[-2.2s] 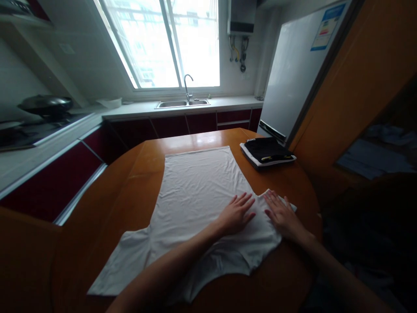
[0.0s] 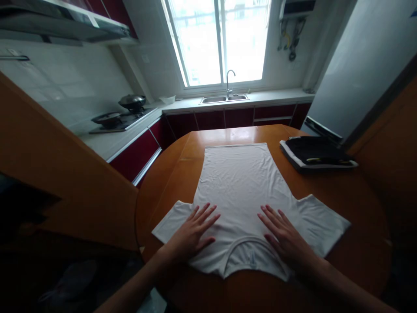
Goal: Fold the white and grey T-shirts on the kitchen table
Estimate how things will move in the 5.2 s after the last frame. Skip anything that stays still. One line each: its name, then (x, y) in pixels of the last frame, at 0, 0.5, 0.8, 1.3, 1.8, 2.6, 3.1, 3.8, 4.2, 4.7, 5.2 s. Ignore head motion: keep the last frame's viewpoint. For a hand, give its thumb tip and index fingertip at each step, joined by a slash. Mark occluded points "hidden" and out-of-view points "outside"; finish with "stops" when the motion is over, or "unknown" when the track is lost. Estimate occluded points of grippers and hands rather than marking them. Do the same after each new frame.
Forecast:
left hand: (212, 241)/(220, 218) (214, 191)/(214, 178) (213, 180)/(208, 170) (214, 155)/(211, 150) (219, 151)/(216, 146) (217, 152)/(214, 147) (230, 169)/(229, 160) (233, 187)/(233, 175) (235, 227)/(241, 205) (225, 256)/(232, 232) (209, 252)/(218, 239)
right hand: (264, 239)/(255, 219) (265, 183)/(266, 172) (267, 175)/(273, 168) (263, 155)/(267, 150) (256, 147)/(260, 143) (257, 147)/(262, 143) (260, 164)/(262, 157) (256, 184)/(258, 173) (261, 228)/(255, 204) (271, 284)/(260, 245) (268, 286)/(251, 260)

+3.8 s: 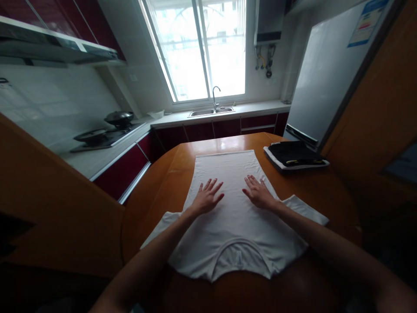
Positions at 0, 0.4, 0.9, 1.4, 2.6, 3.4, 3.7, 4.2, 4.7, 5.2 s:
white T-shirt: (231, 204) (231, 204) (231, 204) (231, 204) (231, 204) (236, 203) (237, 201) (237, 204) (236, 204) (241, 204)
left hand: (222, 193)/(222, 182) (224, 231)/(229, 210) (216, 263)/(222, 236) (199, 261)/(208, 246) outside/(288, 276) (151, 247)/(149, 237) (149, 243)/(142, 243) (148, 243)/(145, 247) (183, 217)/(184, 207) (188, 211)/(189, 211)
right hand: (243, 188)/(245, 178) (248, 229)/(242, 207) (261, 284)/(249, 246) (258, 286)/(241, 262) (286, 252)/(282, 229) (209, 269)/(197, 238) (195, 278)/(186, 252) (195, 223)/(190, 227) (193, 215)/(191, 222) (200, 225)/(193, 210)

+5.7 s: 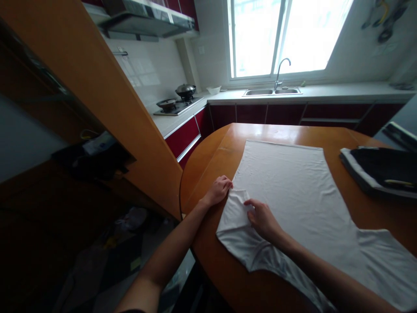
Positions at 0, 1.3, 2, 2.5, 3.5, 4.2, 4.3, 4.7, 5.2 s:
left hand: (233, 184)/(233, 189) (232, 189)/(232, 190) (237, 199)/(243, 188) (240, 216)/(244, 200) (236, 203)/(241, 190) (229, 205)/(235, 192) (225, 205)/(230, 193) (218, 215)/(223, 205) (224, 236)/(226, 213)
right hand: (252, 214)/(242, 206) (248, 212)/(238, 200) (242, 221)/(241, 204) (244, 191)/(243, 191) (240, 213)/(240, 195) (251, 202)/(248, 194) (254, 206)/(252, 206) (256, 225)/(253, 226) (259, 222)/(259, 226)

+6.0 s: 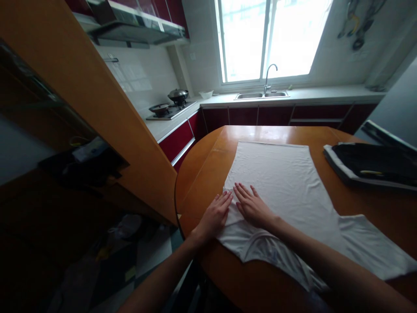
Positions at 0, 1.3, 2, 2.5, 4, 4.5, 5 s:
white T-shirt: (278, 198) (270, 190) (268, 191) (276, 188) (268, 187) (270, 185) (270, 184)
left hand: (230, 211)/(235, 197) (247, 202)/(244, 185) (260, 199)/(261, 183) (347, 207)/(340, 210) (313, 213)/(328, 207) (303, 223)/(311, 223) (307, 223)/(306, 225)
right hand: (239, 205)/(234, 190) (398, 251)/(408, 253) (398, 249)/(403, 253) (365, 230)/(365, 227) (332, 206)/(331, 209) stops

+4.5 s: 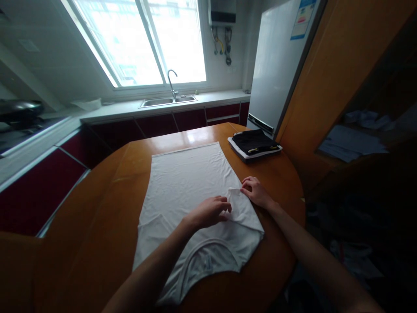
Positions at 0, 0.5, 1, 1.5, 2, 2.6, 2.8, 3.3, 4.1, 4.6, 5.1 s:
left hand: (225, 218)/(230, 214) (227, 216)/(227, 218) (229, 188)/(233, 184) (234, 187)/(235, 188) (235, 188)/(234, 189) (232, 188)/(234, 185) (234, 188)/(239, 184) (237, 206)/(240, 188) (239, 209)/(240, 190) (203, 190)/(204, 173) (172, 231)/(166, 212)
right hand: (241, 189)/(242, 190) (241, 189)/(242, 190) (240, 190)/(240, 191) (242, 186)/(241, 191) (242, 187)/(241, 191) (240, 188)/(241, 191) (240, 189)/(242, 191) (241, 188)/(242, 189) (248, 201)/(244, 185) (242, 197)/(238, 182) (226, 212)/(227, 193)

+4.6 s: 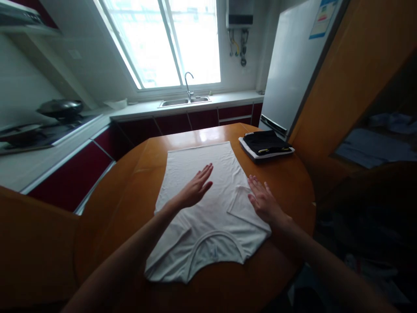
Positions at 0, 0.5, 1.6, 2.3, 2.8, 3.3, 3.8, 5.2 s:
white T-shirt: (205, 196) (205, 196) (204, 197) (204, 201) (203, 210) (202, 210) (201, 206) (193, 211)
left hand: (213, 184)/(215, 168) (184, 219)/(179, 202) (158, 280)/(167, 269) (152, 288)/(161, 287) (145, 308)/outside (141, 306)/outside (147, 301)/(150, 304) (154, 226)/(158, 226)
right hand: (250, 195)/(247, 180) (233, 208)/(236, 190) (262, 245)/(254, 238) (265, 247)/(261, 249) (272, 259)/(270, 263) (271, 252)/(268, 259) (264, 251)/(269, 258) (161, 232)/(160, 227)

